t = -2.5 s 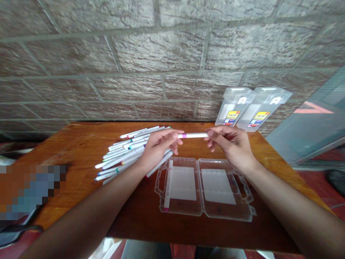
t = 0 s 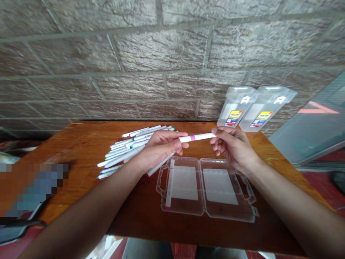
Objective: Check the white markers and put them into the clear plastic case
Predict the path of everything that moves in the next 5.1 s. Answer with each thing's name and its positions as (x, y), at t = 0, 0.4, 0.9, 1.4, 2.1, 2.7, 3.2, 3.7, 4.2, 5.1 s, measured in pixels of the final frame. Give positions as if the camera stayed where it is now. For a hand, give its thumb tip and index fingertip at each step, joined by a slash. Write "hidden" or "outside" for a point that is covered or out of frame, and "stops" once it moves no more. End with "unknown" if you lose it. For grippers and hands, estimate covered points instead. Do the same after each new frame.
white marker with purple band: (198, 137) (195, 135) (196, 136) (198, 141) (200, 149) (200, 149) (197, 145) (195, 141) (191, 137) (190, 137)
left hand: (184, 144)/(187, 135) (180, 132)/(183, 131) (182, 136)/(183, 133) (187, 141)/(183, 141) (192, 152)/(190, 152) (193, 152)/(191, 150) (190, 146)/(189, 144) (184, 137)/(185, 137) (178, 132)/(178, 132) (177, 131)/(178, 132)
right hand: (211, 129)/(214, 138) (212, 130)/(213, 137) (209, 132)/(210, 137) (200, 143)/(200, 140) (195, 153)/(198, 153) (195, 153)/(196, 151) (197, 145)/(198, 148) (202, 141)/(200, 143) (207, 140)/(203, 136) (211, 141)/(204, 135)

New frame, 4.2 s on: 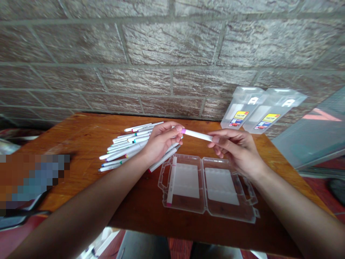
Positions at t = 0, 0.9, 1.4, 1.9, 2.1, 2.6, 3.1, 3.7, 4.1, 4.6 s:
white marker with purple band: (196, 135) (196, 135) (197, 135) (202, 132) (203, 133) (203, 133) (203, 134) (202, 134) (203, 137) (204, 145)
left hand: (184, 129)/(184, 129) (183, 128)/(184, 129) (187, 130)/(188, 130) (186, 133)/(193, 129) (186, 134)/(194, 129) (187, 134)/(194, 130) (189, 134)/(194, 131) (189, 134)/(191, 131) (192, 138)/(191, 136) (195, 147)/(195, 146)
right hand: (212, 139)/(208, 135) (218, 140)/(211, 133) (212, 138)/(209, 135) (217, 129)/(215, 131) (217, 129)/(216, 132) (217, 130)/(216, 132) (219, 129)/(219, 133) (216, 131)/(217, 135) (208, 139)/(210, 137) (200, 148)/(205, 150)

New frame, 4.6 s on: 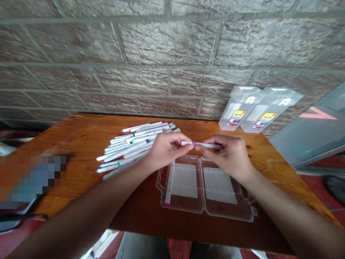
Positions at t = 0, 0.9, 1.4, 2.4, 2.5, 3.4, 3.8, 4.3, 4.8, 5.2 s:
white marker with purple band: (202, 145) (201, 146) (201, 143) (193, 131) (193, 130) (190, 129) (194, 133) (199, 131) stops
left hand: (193, 146)/(193, 145) (194, 148)/(193, 146) (192, 144)/(192, 140) (183, 130)/(183, 128) (182, 129)/(182, 128) (179, 126)/(181, 123) (183, 129)/(185, 127) (182, 129)/(187, 127) (186, 135)/(190, 127) (186, 135)/(189, 129)
right hand: (198, 147)/(202, 149) (199, 149)/(201, 151) (201, 148)/(199, 143) (210, 138)/(205, 131) (210, 139)/(204, 131) (214, 134)/(202, 128) (207, 135)/(203, 133) (216, 127)/(215, 131) (213, 130)/(214, 133) (213, 130)/(214, 134)

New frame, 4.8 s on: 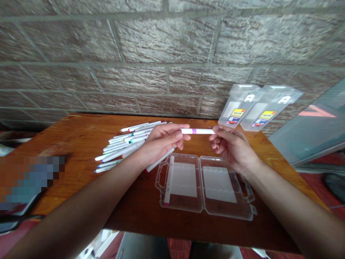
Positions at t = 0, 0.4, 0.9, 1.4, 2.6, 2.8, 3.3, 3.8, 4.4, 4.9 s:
white marker with purple band: (198, 131) (198, 132) (198, 132) (198, 132) (201, 145) (201, 145) (199, 141) (195, 133) (194, 128) (194, 127)
left hand: (185, 134)/(189, 126) (184, 134)/(188, 127) (184, 130)/(187, 129) (186, 133)/(187, 131) (193, 146)/(193, 145) (193, 147)/(192, 146) (191, 140)/(187, 138) (183, 131)/(181, 130) (180, 128)/(181, 127) (180, 127)/(181, 126)
right hand: (212, 129)/(213, 132) (212, 129)/(213, 133) (214, 128)/(214, 131) (213, 128)/(213, 134) (195, 146)/(202, 151) (195, 147)/(201, 150) (198, 142)/(200, 141) (205, 135)/(204, 132) (216, 127)/(209, 123) (217, 126)/(210, 123)

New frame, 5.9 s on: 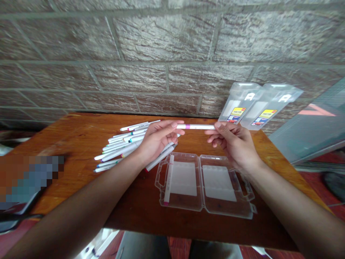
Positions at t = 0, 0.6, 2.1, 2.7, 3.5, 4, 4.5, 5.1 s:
white marker with purple band: (196, 127) (197, 127) (196, 129) (196, 130) (201, 136) (201, 142) stops
left hand: (179, 123)/(183, 122) (178, 128)/(184, 123) (182, 128)/(183, 126) (183, 131)/(183, 128) (189, 138)/(189, 135) (193, 145)/(194, 142) (192, 146)/(195, 142) (192, 146)/(193, 144)
right hand: (215, 123)/(212, 129) (214, 123)/(214, 130) (215, 124)/(213, 129) (213, 126)/(210, 130) (202, 138)/(204, 136) (197, 146)/(200, 146) (197, 146)/(202, 147) (197, 148)/(198, 147)

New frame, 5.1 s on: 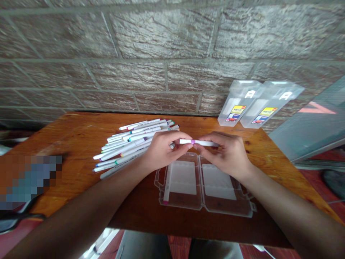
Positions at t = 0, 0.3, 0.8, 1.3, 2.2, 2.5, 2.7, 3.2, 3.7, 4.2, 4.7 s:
white marker with purple band: (201, 142) (201, 143) (200, 141) (198, 136) (192, 126) (192, 126) (192, 126) (192, 126) (194, 129) (198, 128) (199, 128)
left hand: (191, 145)/(192, 142) (190, 145)/(193, 143) (192, 143)/(191, 140) (188, 138)/(187, 135) (181, 125)/(181, 127) (180, 124)/(181, 127) (181, 124)/(181, 127) (179, 124)/(180, 127) (183, 126)/(182, 129) (182, 129)/(187, 123) (188, 136)/(191, 124)
right hand: (197, 146)/(197, 146) (196, 146)/(198, 146) (198, 145)/(197, 143) (200, 141)/(198, 138) (213, 127)/(208, 123) (214, 126)/(208, 123) (216, 125)/(208, 123) (218, 125)/(208, 123) (210, 129)/(208, 127) (215, 123)/(215, 126) (212, 125)/(213, 128)

